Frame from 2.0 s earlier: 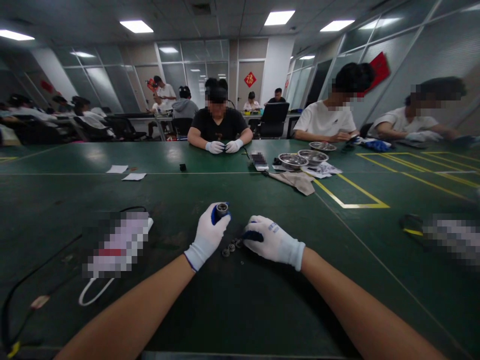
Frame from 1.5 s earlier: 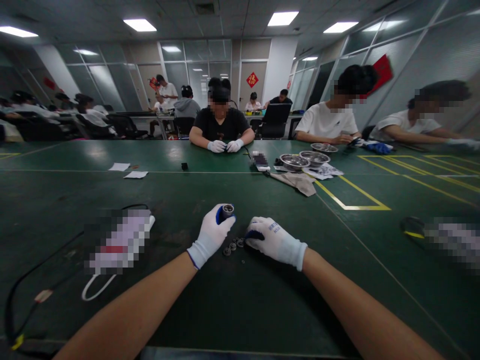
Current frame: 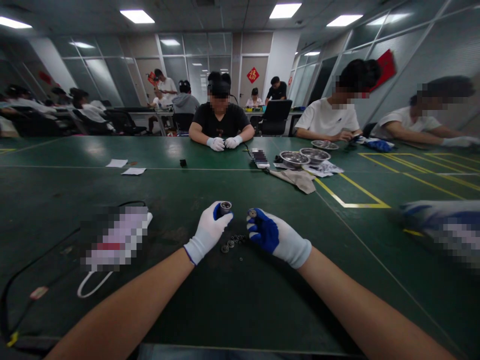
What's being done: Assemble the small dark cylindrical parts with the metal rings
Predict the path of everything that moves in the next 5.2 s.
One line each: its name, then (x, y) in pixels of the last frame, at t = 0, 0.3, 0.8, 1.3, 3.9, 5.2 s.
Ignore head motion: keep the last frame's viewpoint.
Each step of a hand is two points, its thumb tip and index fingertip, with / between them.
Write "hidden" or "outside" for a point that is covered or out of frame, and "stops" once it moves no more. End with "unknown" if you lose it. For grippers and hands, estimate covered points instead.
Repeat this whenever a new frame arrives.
small metal gear ring: (231, 243) (231, 243) (241, 229) (251, 215) hidden hidden
right hand: (250, 209)/(251, 216) (252, 211)/(249, 215) (231, 245)/(227, 243) (249, 209)/(249, 215) (356, 200)/(359, 203) (256, 269)/(255, 234)

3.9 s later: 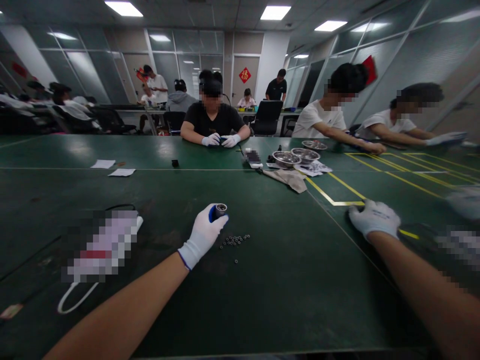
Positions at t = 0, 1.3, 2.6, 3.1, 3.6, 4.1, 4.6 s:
right hand: (344, 199)/(347, 202) (251, 272)/(250, 236) unknown

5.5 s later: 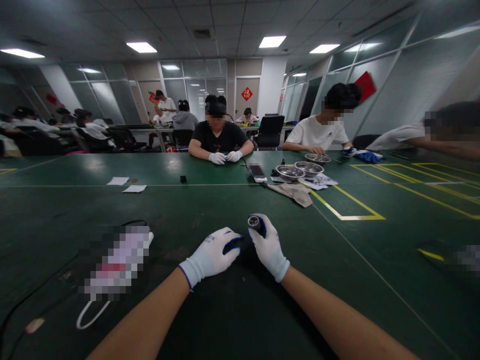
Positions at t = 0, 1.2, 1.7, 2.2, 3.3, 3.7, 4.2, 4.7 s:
dark cylinder with silver ring end: (255, 223) (256, 229) (251, 234) (253, 240) (251, 239) (241, 250) (237, 248) (230, 239)
left hand: (239, 248)/(245, 241) outside/(360, 310) unknown
right hand: (250, 228)/(249, 220) (250, 232)/(248, 228) (248, 233)/(247, 228) (246, 230)/(245, 230) (246, 233)/(245, 231) (242, 233)/(242, 231) (238, 236)/(235, 221) (317, 201)/(335, 202)

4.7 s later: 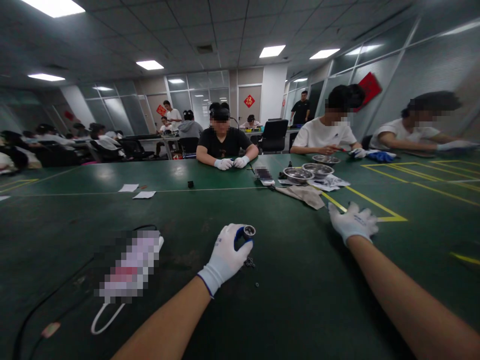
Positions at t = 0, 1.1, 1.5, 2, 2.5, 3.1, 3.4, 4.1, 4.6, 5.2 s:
dark cylinder with silver ring end: (247, 233) (233, 232) (236, 231) (241, 217) (216, 172) stops
dark cylindrical housing with metal ring: hidden (296, 215) (281, 221) (280, 220) (279, 218) (267, 226) (258, 232) (263, 230) (267, 232) (260, 234)
left hand: (247, 241)/(248, 230) (231, 236)/(236, 224) (234, 236)/(234, 227) (245, 231)/(239, 221) (241, 215)/(237, 208) (240, 232)/(242, 224) (241, 241)/(239, 220) (249, 239)/(253, 235) (234, 227)/(236, 223) (247, 243)/(248, 232)
right hand: (329, 202)/(348, 204) (287, 217)/(289, 207) (275, 222)/(271, 214) (274, 223)/(271, 208) (270, 223)/(271, 209) (257, 226)/(259, 214) (248, 230)/(251, 219) (253, 228)/(260, 222) (257, 225)/(261, 220) (254, 229)/(255, 225)

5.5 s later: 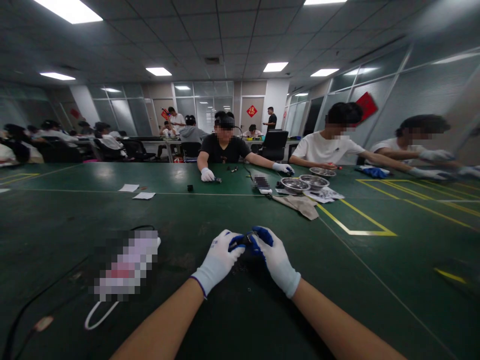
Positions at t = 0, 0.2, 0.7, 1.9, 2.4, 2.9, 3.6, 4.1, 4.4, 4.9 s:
left hand: (241, 247)/(243, 240) (239, 246)/(243, 240) (232, 249)/(239, 239) (232, 249)/(237, 242) (232, 249)/(237, 240) (233, 249)/(237, 242) (231, 249)/(237, 241) (231, 251)/(238, 243) stops
right hand: (251, 233)/(252, 229) (257, 229)/(258, 227) (266, 226)/(262, 223) (253, 235)/(260, 223) (252, 236)/(257, 230) (253, 231)/(258, 225) (251, 235)/(252, 233) (244, 241)/(246, 233) (242, 245)/(240, 238) (243, 249)/(239, 239)

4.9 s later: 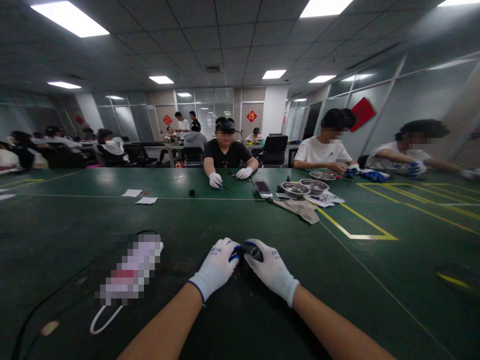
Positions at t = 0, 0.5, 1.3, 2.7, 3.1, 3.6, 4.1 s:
dark cylindrical housing with metal ring: (253, 252) (253, 253) (261, 247) (264, 245) (264, 245) (268, 245) (289, 244)
small dark insert with metal tip: hidden hidden (240, 249) (239, 236) hidden hidden hidden
left hand: (236, 257)/(241, 251) (237, 256)/(242, 248) (236, 257)/(241, 244) (239, 247)/(235, 245) (242, 253)/(240, 255) (245, 240)/(247, 240) (288, 221)/(284, 214)
right hand: (245, 255)/(241, 244) (245, 254)/(241, 247) (250, 246)/(249, 242) (253, 242)/(252, 241) (252, 243)/(252, 242) (256, 239)/(256, 239) (279, 232)/(278, 234)

